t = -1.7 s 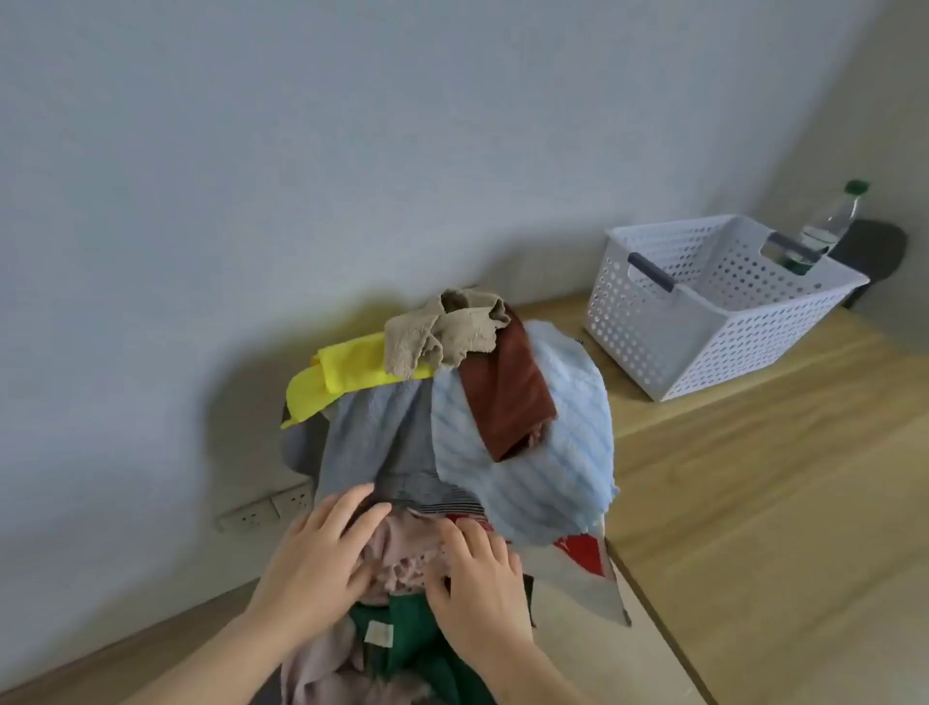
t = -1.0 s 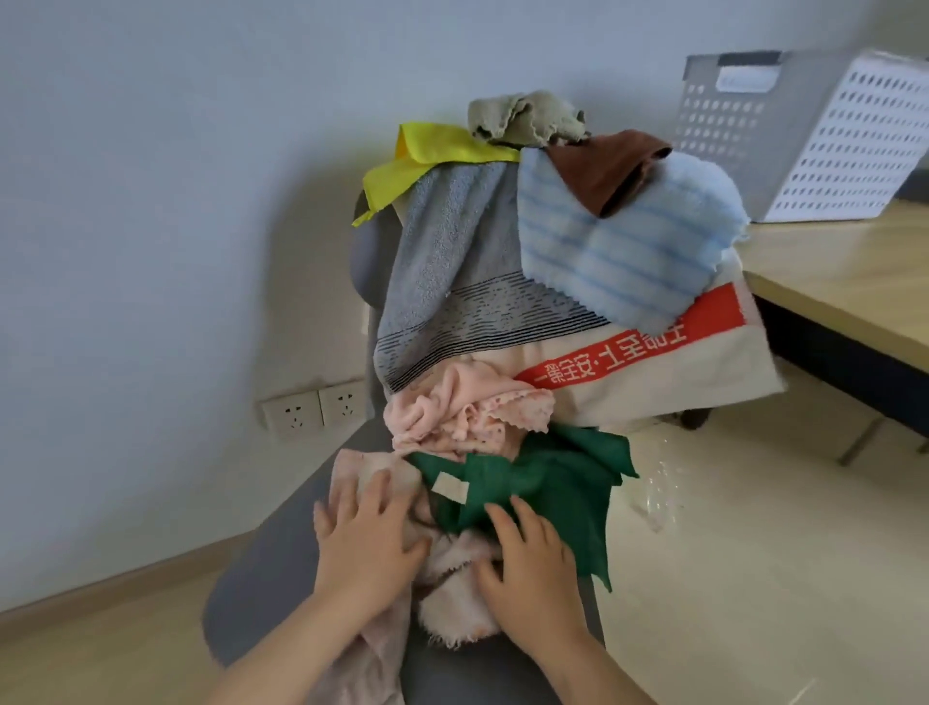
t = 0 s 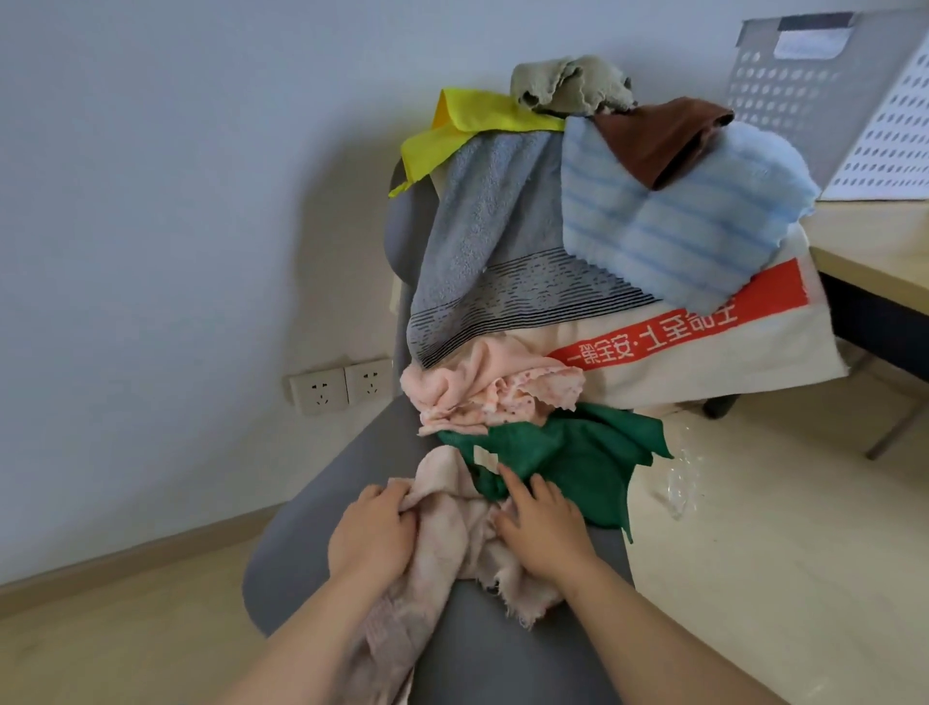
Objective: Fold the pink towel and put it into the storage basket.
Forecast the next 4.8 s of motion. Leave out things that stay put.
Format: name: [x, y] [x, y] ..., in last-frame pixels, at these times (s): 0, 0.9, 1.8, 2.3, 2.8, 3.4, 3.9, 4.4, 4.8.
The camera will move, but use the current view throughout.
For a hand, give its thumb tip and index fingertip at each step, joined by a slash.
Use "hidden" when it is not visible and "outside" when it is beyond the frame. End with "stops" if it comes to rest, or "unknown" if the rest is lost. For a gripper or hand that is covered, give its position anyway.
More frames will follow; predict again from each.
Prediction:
pink and white striped towel: [436, 560] [471, 477] [491, 590] [473, 608] [457, 577] [467, 601] [458, 592] [475, 507] [479, 478]
left hand: [405, 491]/[415, 483] [510, 434]/[472, 364] [444, 538]/[446, 521] [431, 543]/[397, 545] [383, 458]/[388, 473] [404, 499]/[349, 459] [378, 485]/[370, 466] [388, 329]/[362, 290] [392, 284]/[343, 226]
right hand: [495, 505]/[500, 456] [535, 380]/[537, 396] [543, 483]/[550, 476] [514, 515]/[534, 537] [553, 485]/[536, 467] [546, 511]/[546, 499] [562, 494]/[562, 535] [633, 371]/[616, 373] [640, 322]/[626, 335]

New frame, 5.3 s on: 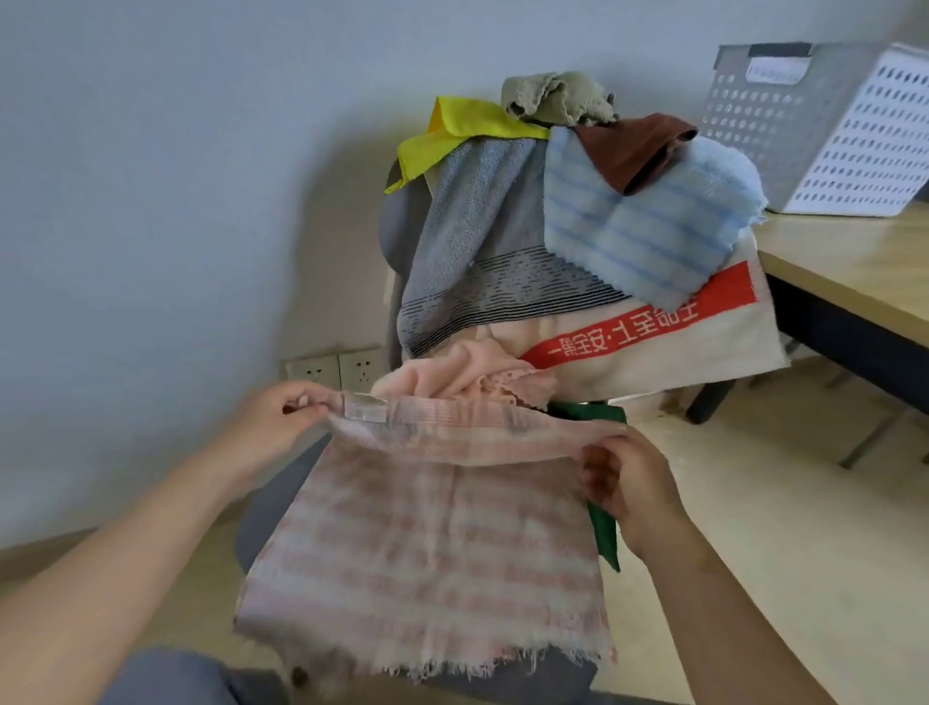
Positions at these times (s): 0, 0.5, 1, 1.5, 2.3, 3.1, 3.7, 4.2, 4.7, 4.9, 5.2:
pink and white striped towel: [443, 531] [445, 553] [447, 517] [435, 542] [450, 558] [477, 443] [432, 280] [391, 601] [399, 575] [397, 578] [419, 556]
left hand: [327, 403]/[343, 406] [323, 541]/[280, 587] [310, 489]/[308, 484] [276, 549]/[273, 557] [328, 478]/[351, 456] [403, 386]/[408, 345] [246, 113]/[235, 82] [322, 527]/[336, 514] [318, 489]/[315, 500] [317, 505]/[318, 473] [406, 538]/[405, 492]
right hand: [594, 434]/[578, 428] [558, 581]/[577, 597] [571, 535]/[568, 524] [555, 578]/[559, 582] [558, 560]/[585, 521] [534, 291]/[547, 276] [627, 186]/[615, 179] [481, 544]/[463, 558] [487, 488]/[489, 506] [470, 514]/[510, 498] [476, 497]/[490, 515]

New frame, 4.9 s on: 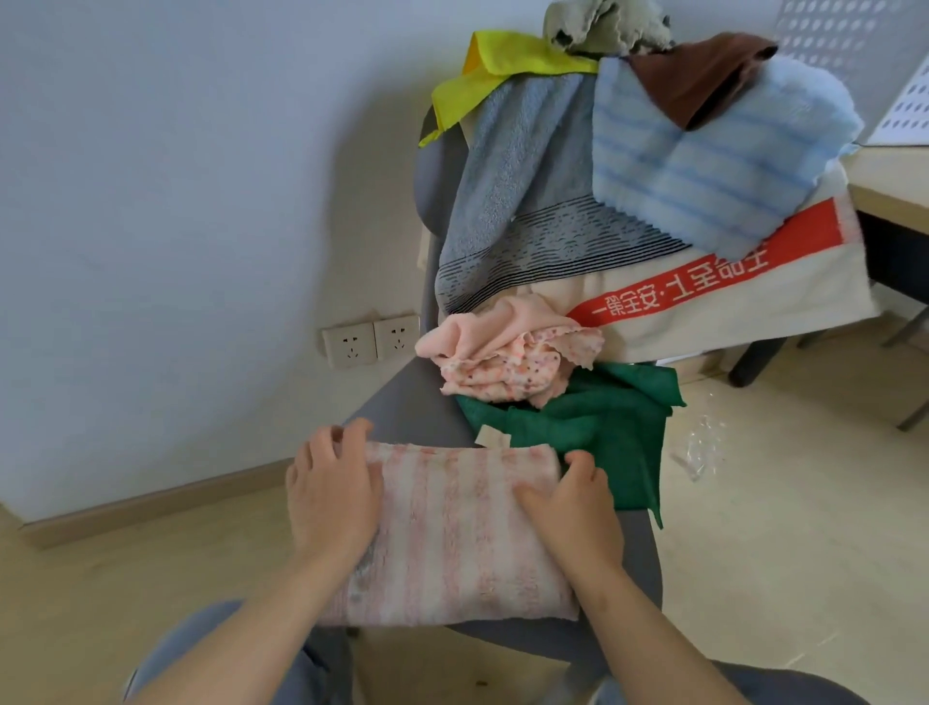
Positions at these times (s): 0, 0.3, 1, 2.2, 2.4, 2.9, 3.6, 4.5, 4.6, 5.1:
pink and white striped towel: [450, 535] [471, 515] [500, 489] [489, 513] [489, 512] [492, 523] [531, 222] outside outside outside
white perforated storage basket: [859, 67] [859, 67] [859, 67] [859, 67] [859, 67] [859, 67] [859, 67] [859, 67] [859, 67] outside
left hand: [368, 465]/[368, 434] [457, 497]/[452, 453] [495, 503]/[492, 457] [451, 472]/[446, 468] [462, 483]/[454, 450] [467, 506]/[420, 468] [477, 197]/[474, 199] outside outside outside
right hand: [520, 475]/[559, 459] [527, 458]/[543, 474] [578, 482]/[598, 488] [544, 474]/[543, 449] [501, 508]/[561, 458] [527, 508]/[568, 496] [565, 207]/[597, 189] outside outside outside

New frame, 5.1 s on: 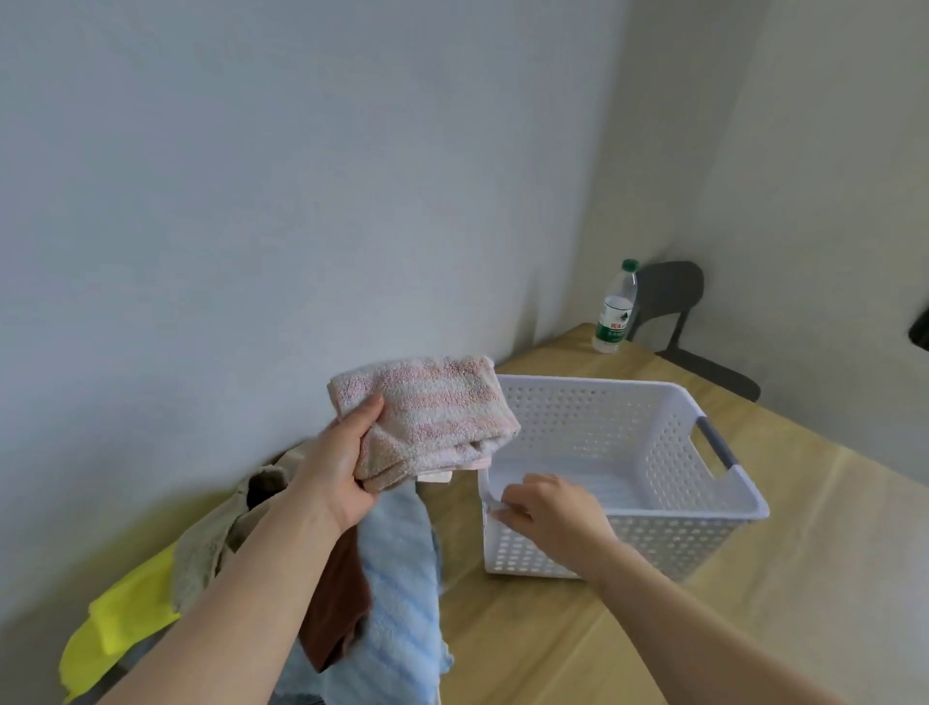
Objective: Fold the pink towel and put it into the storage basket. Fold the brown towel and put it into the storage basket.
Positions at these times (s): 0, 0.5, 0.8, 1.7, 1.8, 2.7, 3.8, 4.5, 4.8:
pink and white striped towel: [428, 419] [549, 481] [588, 547] [634, 624] [629, 628] [625, 646] [624, 625] stops
white perforated storage basket: [610, 477] [672, 652] stops
left hand: [391, 393]/[405, 389] [512, 438]/[535, 457] [564, 499]/[558, 494] unknown
right hand: [488, 501]/[517, 513] [683, 495]/[637, 517] [617, 571]/[626, 590] [655, 649]/[653, 660] [655, 656]/[648, 669] [662, 644]/[686, 658] [363, 650]/[356, 694] outside [323, 694]/outside

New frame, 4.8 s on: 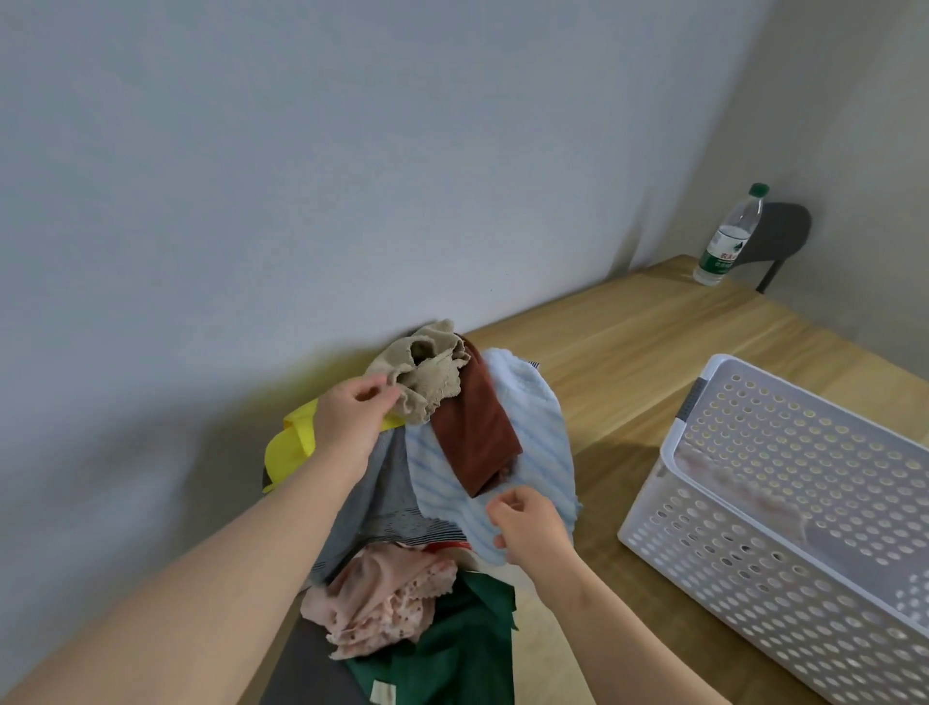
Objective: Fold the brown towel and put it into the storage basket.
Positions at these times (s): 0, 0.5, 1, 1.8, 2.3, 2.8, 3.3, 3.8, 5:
beige-brown floral towel: [421, 369] [396, 482] [369, 620] [352, 694] outside [371, 651] outside outside [369, 697]
left hand: [397, 385]/[390, 374] [363, 476]/[363, 467] [354, 589]/[349, 575] outside outside outside outside outside outside
right hand: [493, 504]/[489, 512] [416, 516]/[411, 448] [363, 617]/[359, 608] outside outside outside outside outside outside/[449, 676]

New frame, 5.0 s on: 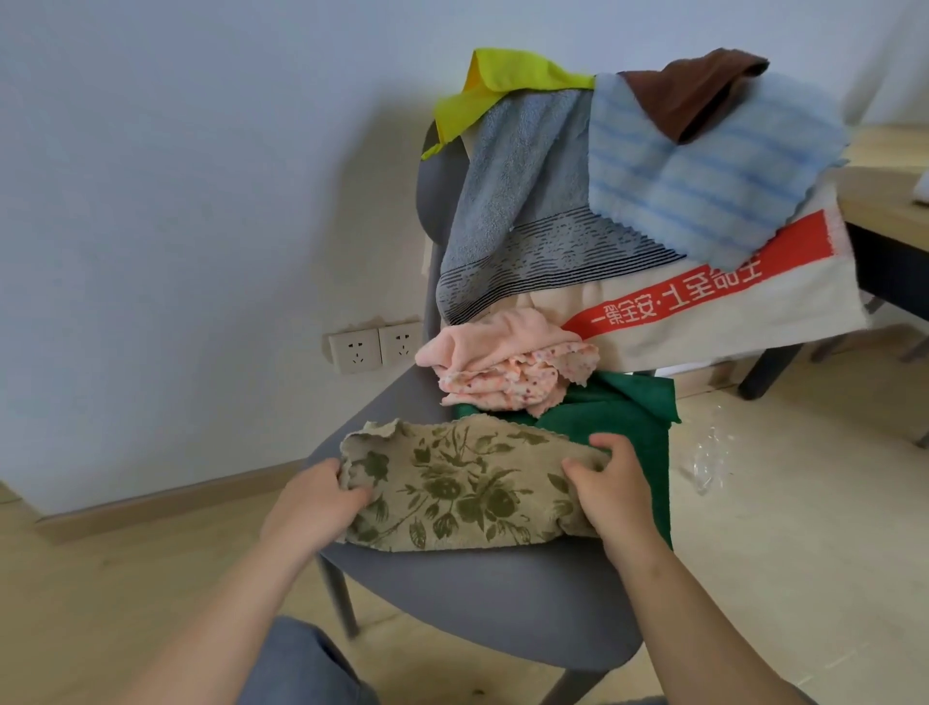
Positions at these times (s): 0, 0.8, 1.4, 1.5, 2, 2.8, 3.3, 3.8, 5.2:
beige-brown floral towel: [464, 486] [449, 449] [455, 506] [452, 499] [440, 495] [469, 501] stops
left hand: [370, 480]/[359, 486] [350, 420]/[345, 404] [336, 445]/[343, 460] [331, 435]/[337, 448] [339, 457]/[342, 447] [389, 465]/[397, 466] [368, 503]/[327, 514] [317, 491]/[331, 488] [345, 469]/[335, 465]
right hand: [565, 454]/[585, 430] [542, 417]/[548, 401] [578, 479]/[565, 465] [573, 455]/[560, 435] [535, 471]/[565, 466] [587, 492]/[587, 480] [585, 489]/[589, 480] [581, 491]/[585, 483] [581, 492]/[584, 488]

